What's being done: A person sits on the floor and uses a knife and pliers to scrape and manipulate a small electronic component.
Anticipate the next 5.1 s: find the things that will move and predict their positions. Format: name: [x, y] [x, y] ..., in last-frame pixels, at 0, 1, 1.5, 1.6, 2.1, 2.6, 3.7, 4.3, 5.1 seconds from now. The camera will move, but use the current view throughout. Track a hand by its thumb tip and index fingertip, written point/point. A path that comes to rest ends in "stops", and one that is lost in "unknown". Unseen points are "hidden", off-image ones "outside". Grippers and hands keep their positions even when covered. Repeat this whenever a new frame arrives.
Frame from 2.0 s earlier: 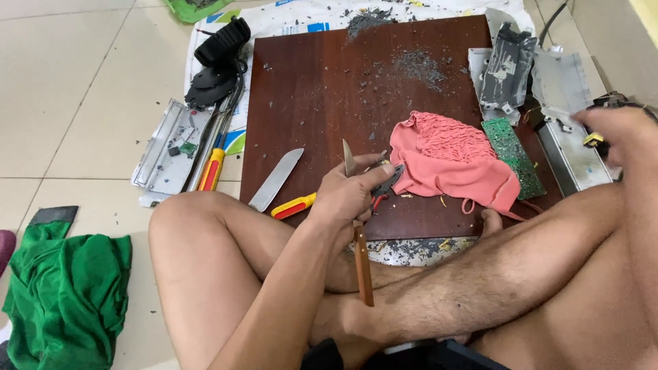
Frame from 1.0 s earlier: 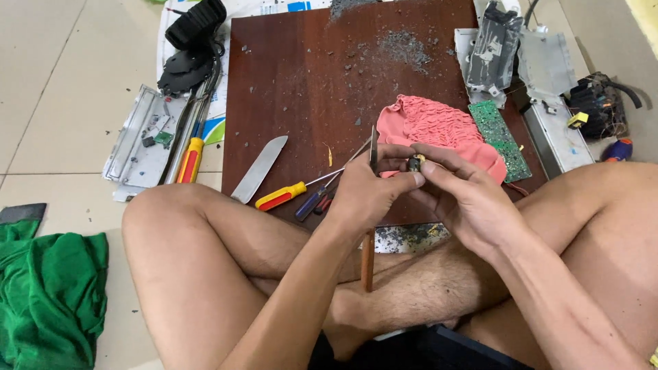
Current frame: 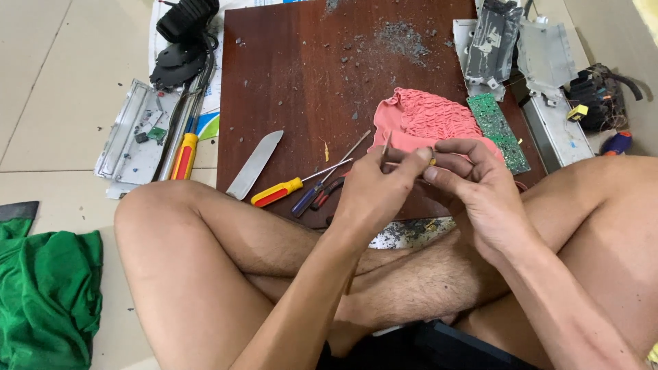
wooden-handled knife: [367, 212] [377, 221] [375, 215] [375, 214] [384, 211] [380, 209] [389, 223] [382, 236] [373, 229]
small yellow and black transformer: [430, 159] [418, 156] [419, 152] [420, 152] [429, 157] [431, 160] [405, 151] [407, 176] [402, 167]
thin copper wire: hidden hidden hidden hidden hidden hidden [425, 145] [449, 129] [429, 197]
left hand: [419, 153]/[409, 173] [400, 143]/[410, 162] [414, 164]/[415, 142] [416, 167]/[416, 143] [430, 162]/[430, 169] [427, 156]/[424, 168] [389, 147]/[401, 155] [399, 161]/[409, 173] [391, 146]/[403, 166]
right hand: [437, 174]/[439, 146] [439, 164]/[435, 155] [439, 163]/[433, 156] [440, 164]/[433, 159] [447, 167]/[447, 155] [441, 164]/[443, 155] [465, 136]/[456, 133] [460, 115]/[453, 114] [427, 173]/[412, 176]

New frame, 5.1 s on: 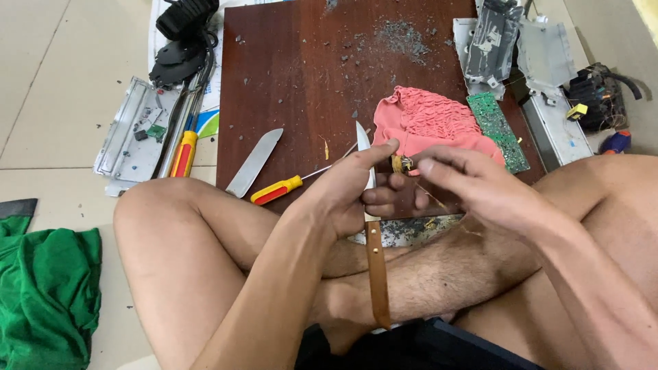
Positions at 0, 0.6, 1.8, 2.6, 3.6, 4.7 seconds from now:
wooden-handled knife: [373, 225] [372, 225] [341, 215] [335, 189] stops
small yellow and black transformer: [402, 163] [367, 158] [400, 155] hidden hidden hidden
thin copper wire: [429, 194] [403, 180] hidden hidden [396, 54] hidden
left hand: [391, 143]/[403, 163] [358, 149]/[365, 158] [353, 136]/[354, 162] [398, 157]/[397, 154] [422, 150]/[420, 146] [395, 184]/[398, 192]
right hand: [427, 170]/[411, 173] [418, 179]/[426, 193] [406, 161]/[408, 174] [443, 138]/[436, 145] [512, 108]/[509, 103] [404, 166]/[397, 168]

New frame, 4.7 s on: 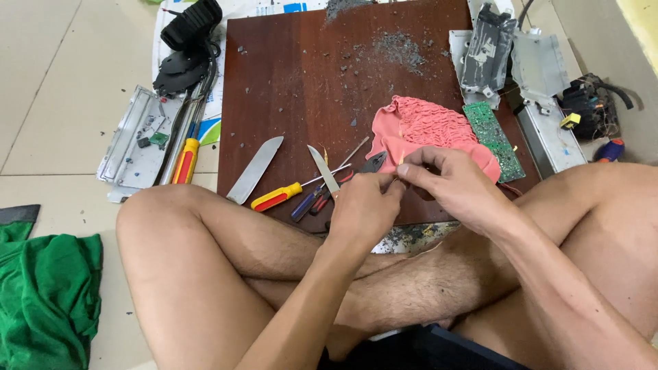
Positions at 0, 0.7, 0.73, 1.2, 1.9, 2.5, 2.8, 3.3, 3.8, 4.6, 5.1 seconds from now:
thin copper wire: hidden [407, 174] [408, 174] [408, 191] hidden hidden hidden [407, 164] [412, 170] [365, 141] [365, 130]
left hand: [395, 189]/[398, 197] [400, 183]/[401, 184] [399, 183]/[400, 183] [395, 176]/[402, 181] [380, 184]/[383, 183] [399, 186]/[401, 184] [396, 183]/[400, 180] [374, 171]/[379, 167] [407, 179]/[398, 176] [405, 182]/[406, 190] [397, 169]/[395, 174]
right hand: [403, 172]/[397, 173] [409, 175]/[410, 189] [410, 175]/[412, 188] [421, 169]/[419, 168] [444, 162]/[443, 155] [412, 181]/[414, 177] [434, 172]/[425, 178] [434, 167]/[417, 167] [431, 164]/[417, 175] [414, 175]/[402, 187] [450, 173]/[432, 177]

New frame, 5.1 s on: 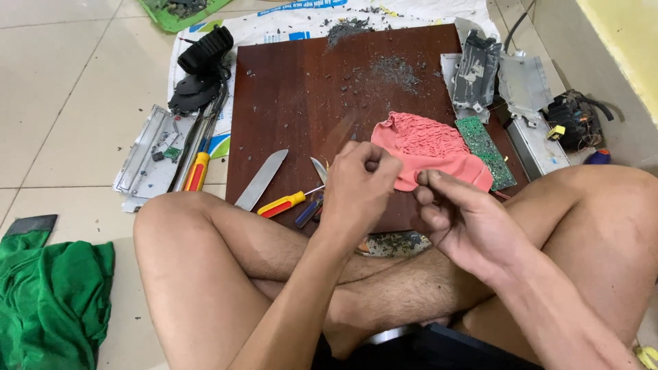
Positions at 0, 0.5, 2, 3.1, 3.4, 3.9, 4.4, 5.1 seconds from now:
thin copper wire: [362, 134] [369, 121] [338, 106] [402, 204] [385, 179] [371, 153] [338, 139] [329, 141]
left hand: [390, 167]/[388, 174] [421, 170]/[418, 168] [377, 177]/[387, 174] [405, 192]/[406, 193] [394, 182]/[396, 189] [379, 151]/[386, 150] [354, 144]/[361, 139] [327, 141]/[330, 135]
right hand: [437, 172]/[421, 176] [436, 166]/[421, 169] [438, 170]/[429, 171] [423, 182]/[418, 191] [446, 161]/[440, 167] [406, 185]/[406, 189] [427, 187]/[427, 189] [467, 166]/[467, 167]

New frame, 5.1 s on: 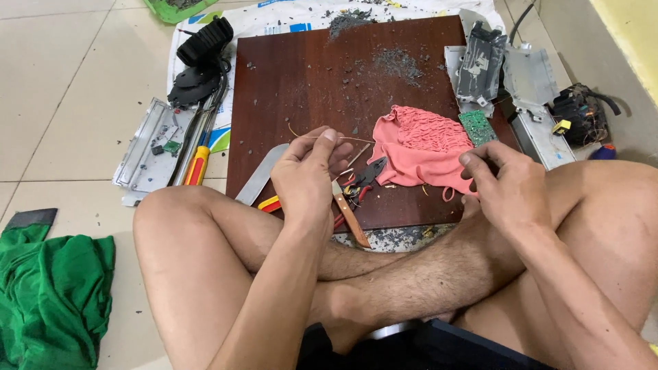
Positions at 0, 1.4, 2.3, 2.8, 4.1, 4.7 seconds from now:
small yellow and black transformer: hidden hidden [387, 160] [396, 165] [423, 155] [425, 149]
thin copper wire: [329, 137] hidden [505, 144] stops
left hand: [326, 137]/[329, 131] [367, 162]/[360, 160] [388, 158]/[382, 160] [402, 162]/[395, 165] [419, 168]/[412, 138] [409, 166]/[413, 134]
right hand: [469, 161]/[469, 162] [460, 123]/[450, 127] [399, 172]/[396, 152] [411, 171]/[406, 166] [443, 165]/[435, 145] [443, 158]/[439, 140]

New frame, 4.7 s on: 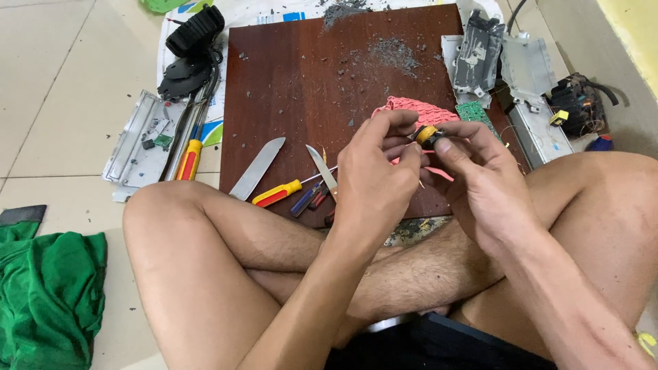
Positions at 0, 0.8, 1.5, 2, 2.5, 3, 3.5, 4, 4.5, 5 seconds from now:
small yellow and black transformer: [428, 137] [426, 137] [424, 144] [422, 145] [453, 126] [442, 126] [438, 128] [436, 132] [446, 128] [416, 142]
left hand: [411, 155]/[416, 122] [409, 152]/[418, 126] [411, 148]/[406, 135] [411, 151]/[392, 157] [397, 136]/[391, 150] [430, 141]/[432, 128] [420, 136]/[431, 125] [429, 138]/[441, 135] [433, 137]/[435, 134] [396, 142]/[423, 143]
right hand: [445, 147]/[442, 129] [451, 143]/[449, 128] [441, 147]/[433, 137] [435, 150]/[433, 138] [476, 133]/[470, 118] [462, 136]/[459, 124] [464, 135]/[458, 114] [458, 137]/[450, 119] [461, 129]/[457, 120] [436, 155]/[422, 133]

